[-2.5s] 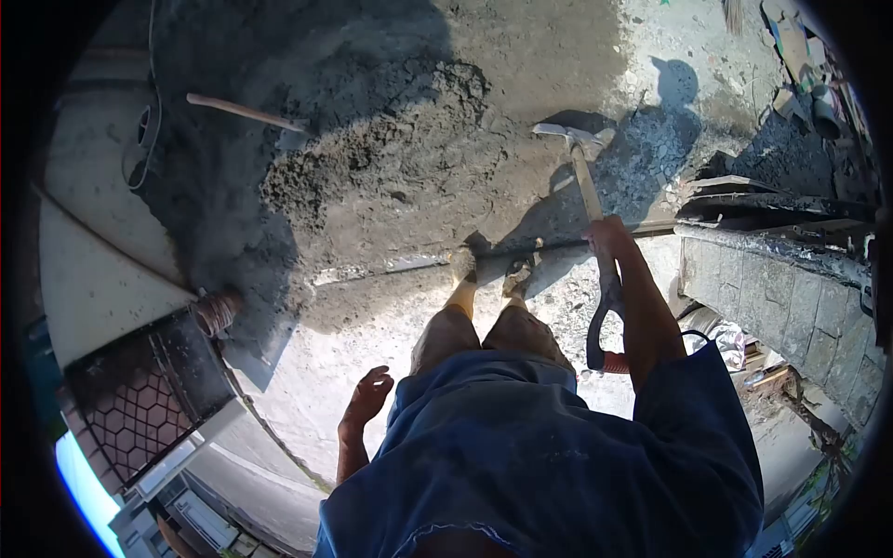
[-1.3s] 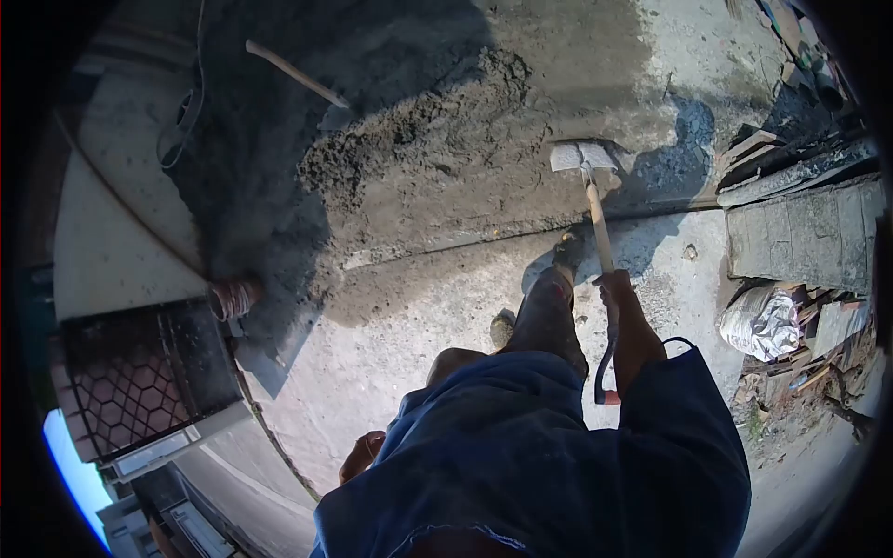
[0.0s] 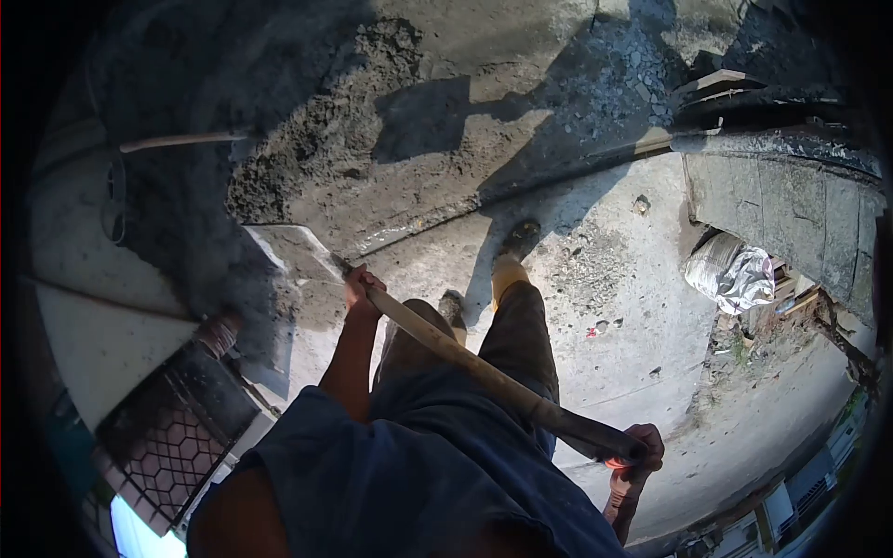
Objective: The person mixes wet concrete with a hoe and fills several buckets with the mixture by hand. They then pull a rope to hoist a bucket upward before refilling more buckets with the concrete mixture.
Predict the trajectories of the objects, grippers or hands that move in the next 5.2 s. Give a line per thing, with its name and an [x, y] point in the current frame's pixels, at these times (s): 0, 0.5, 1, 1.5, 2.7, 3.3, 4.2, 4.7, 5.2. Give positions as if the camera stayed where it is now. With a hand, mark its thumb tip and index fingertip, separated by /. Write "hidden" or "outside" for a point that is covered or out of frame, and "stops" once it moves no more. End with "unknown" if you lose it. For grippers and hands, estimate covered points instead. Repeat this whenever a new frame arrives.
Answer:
wooden shovel with blue and orange D-grip: [433, 339] [551, 280] [456, 155] [308, 161] [385, 215] [308, 239] [379, 289] [326, 286] [259, 259]
left hand: [361, 263]/[357, 275] [547, 241]/[543, 248] [447, 131]/[443, 135] [303, 129]/[301, 134] [388, 180]/[383, 184] [283, 186]/[283, 190] [391, 252]/[387, 254] [333, 235]/[328, 239] [250, 211]/[251, 216]
right hand: [631, 441]/[630, 434] [680, 441]/[651, 463] [597, 216]/[576, 242] [328, 310]/[367, 305] [478, 304]/[460, 323] [357, 377]/[375, 368] [435, 409]/[421, 421] [365, 400]/[363, 408] [289, 379]/[297, 380]

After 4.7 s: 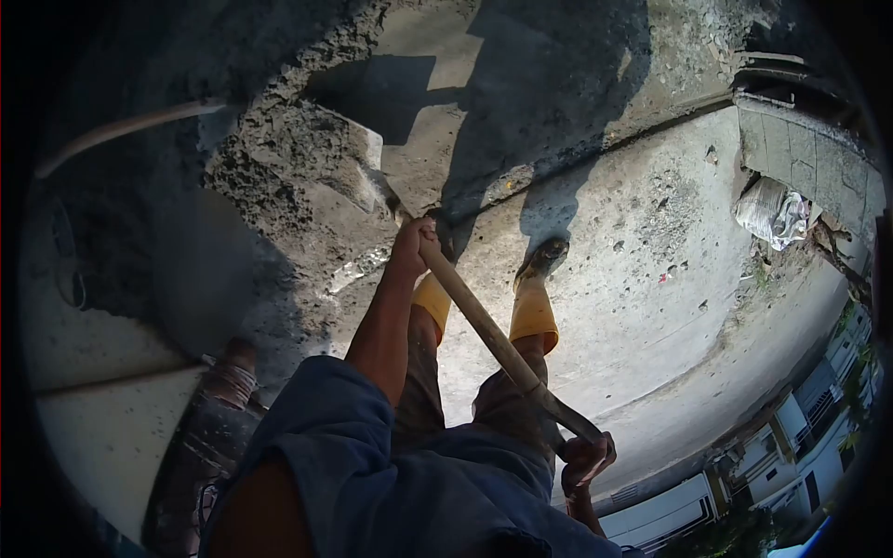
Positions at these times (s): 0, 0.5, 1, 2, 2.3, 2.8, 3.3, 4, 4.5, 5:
wooden shovel with blue and orange D-grip: [466, 301] [394, 301] [594, 118] [660, 66] [660, 42] [675, 45] [715, 217] [712, 65] [716, 144] [730, 41]
left hand: [428, 218]/[422, 226] [300, 204]/[304, 213] [455, 39]/[465, 50] [617, 36]/[613, 37] [587, 11]/[582, 12] outside [710, 186]/[706, 186] [669, 25]/[666, 24] [704, 113]/[701, 113] [696, 19]/[693, 18]
right hand: [605, 441]/[585, 447] [559, 483]/[579, 478] [759, 264]/[729, 276] [810, 181]/[805, 201] [810, 149]/[806, 171] [800, 228]/[792, 237] [792, 393]/[780, 408] [831, 224]/[818, 241] [822, 310]/[813, 324] unknown

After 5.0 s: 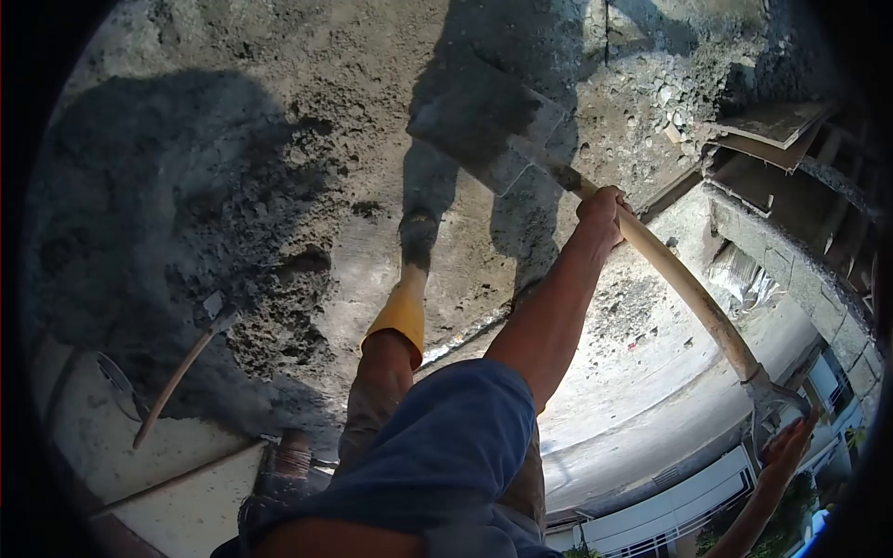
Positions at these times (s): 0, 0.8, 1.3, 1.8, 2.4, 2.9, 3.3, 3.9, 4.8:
wooden shovel with blue and orange D-grip: [653, 251] [624, 348] [487, 210] [527, 332] [447, 189] [326, 325] [345, 267] [382, 50] [120, 225]
left hand: [620, 193]/[615, 196] [616, 304]/[610, 305] [413, 119]/[403, 131] [475, 247]/[465, 262] [405, 142]/[397, 153] [268, 253]/[269, 266] [287, 199]/[289, 220] [358, 48]/[358, 56] [143, 244]/[146, 249]
right hand: [817, 405]/[795, 431] [719, 487]/[700, 502] [735, 370]/[702, 386] [690, 460]/[670, 459] [774, 273]/[744, 325] [652, 523]/[668, 466] [761, 424]/[737, 415] unknown

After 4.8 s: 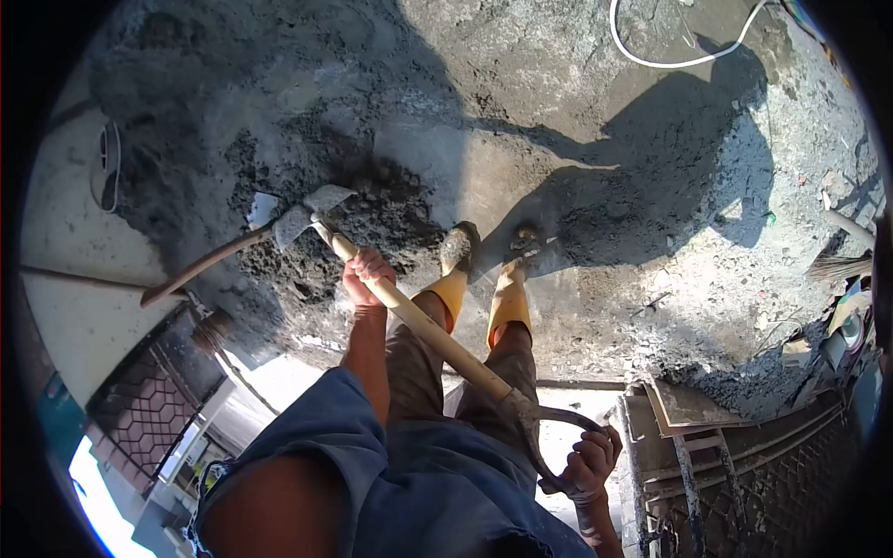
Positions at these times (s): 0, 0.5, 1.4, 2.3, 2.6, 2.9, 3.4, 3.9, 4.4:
wooden shovel with blue and orange D-grip: [421, 326] [545, 239] [355, 96] [360, 48] [292, 41] [187, 97] [126, 222] [160, 219] [145, 176]
left hand: [356, 258]/[356, 264] [535, 194]/[528, 201] [341, 95]/[340, 105] [359, 58]/[355, 62] [309, 56]/[305, 61] [228, 106]/[225, 110] [125, 227]/[126, 214] [113, 231]/[119, 212] [99, 315]/[114, 279]
right hand: [542, 471]/[574, 453] [688, 432]/[683, 419] [501, 66]/[556, 107] outside unknown

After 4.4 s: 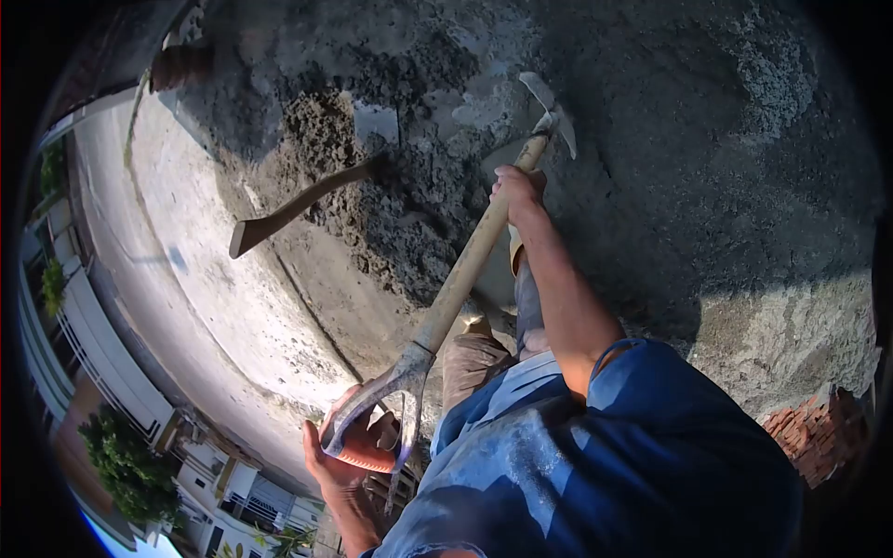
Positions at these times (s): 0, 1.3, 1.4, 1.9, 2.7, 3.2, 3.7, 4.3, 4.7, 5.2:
wooden shovel with blue and orange D-grip: [472, 262] [420, 271] [437, 224] [426, 176] [426, 294] [397, 294] [372, 346] [399, 295] [345, 342] [406, 284]
left hand: [300, 423]/[355, 390] [318, 449]/[352, 449] [342, 407]/[377, 404] [357, 322]/[382, 323] [349, 444]/[380, 449] [307, 410]/[333, 417] [276, 485]/[313, 489] [281, 380]/[311, 390] [251, 457]/[278, 461] [349, 411]/[375, 414]
right hand: [499, 166]/[506, 172] [424, 220]/[440, 216] [444, 164]/[461, 161] [443, 108]/[454, 105] [430, 240]/[446, 235] [424, 220]/[433, 220] [379, 294]/[392, 288] [457, 206]/[460, 207] [371, 281]/[380, 277] [416, 207]/[430, 203]

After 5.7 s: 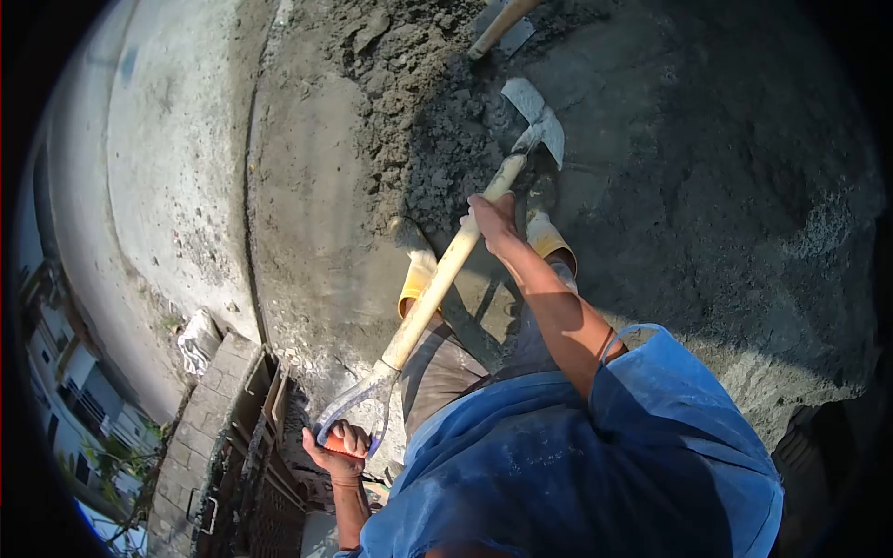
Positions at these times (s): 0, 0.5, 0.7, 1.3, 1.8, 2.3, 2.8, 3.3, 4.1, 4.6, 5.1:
wooden shovel with blue and orange D-grip: [449, 265] [511, 227] [512, 228] [537, 214] [456, 263] [395, 335] [321, 461] [280, 498] [259, 498] [252, 475] [249, 467]
left hand: [297, 430]/[339, 435] [361, 364]/[405, 380] [362, 384]/[405, 396] [384, 341]/[425, 359] [278, 444]/[331, 449] [254, 440]/[286, 435] outside/[263, 537] outside [251, 525]/[254, 524] [231, 506]/[228, 500] [229, 504]/[225, 496]
right hand: [470, 194]/[481, 197] [535, 147]/[541, 153] [532, 148]/[536, 153] [565, 139]/[565, 144] [475, 191]/[479, 194] [461, 243]/[465, 246] [379, 341]/[385, 345] [301, 406]/[310, 400] [237, 352]/[243, 348] [263, 350]/[269, 346] [278, 356]/[286, 352]

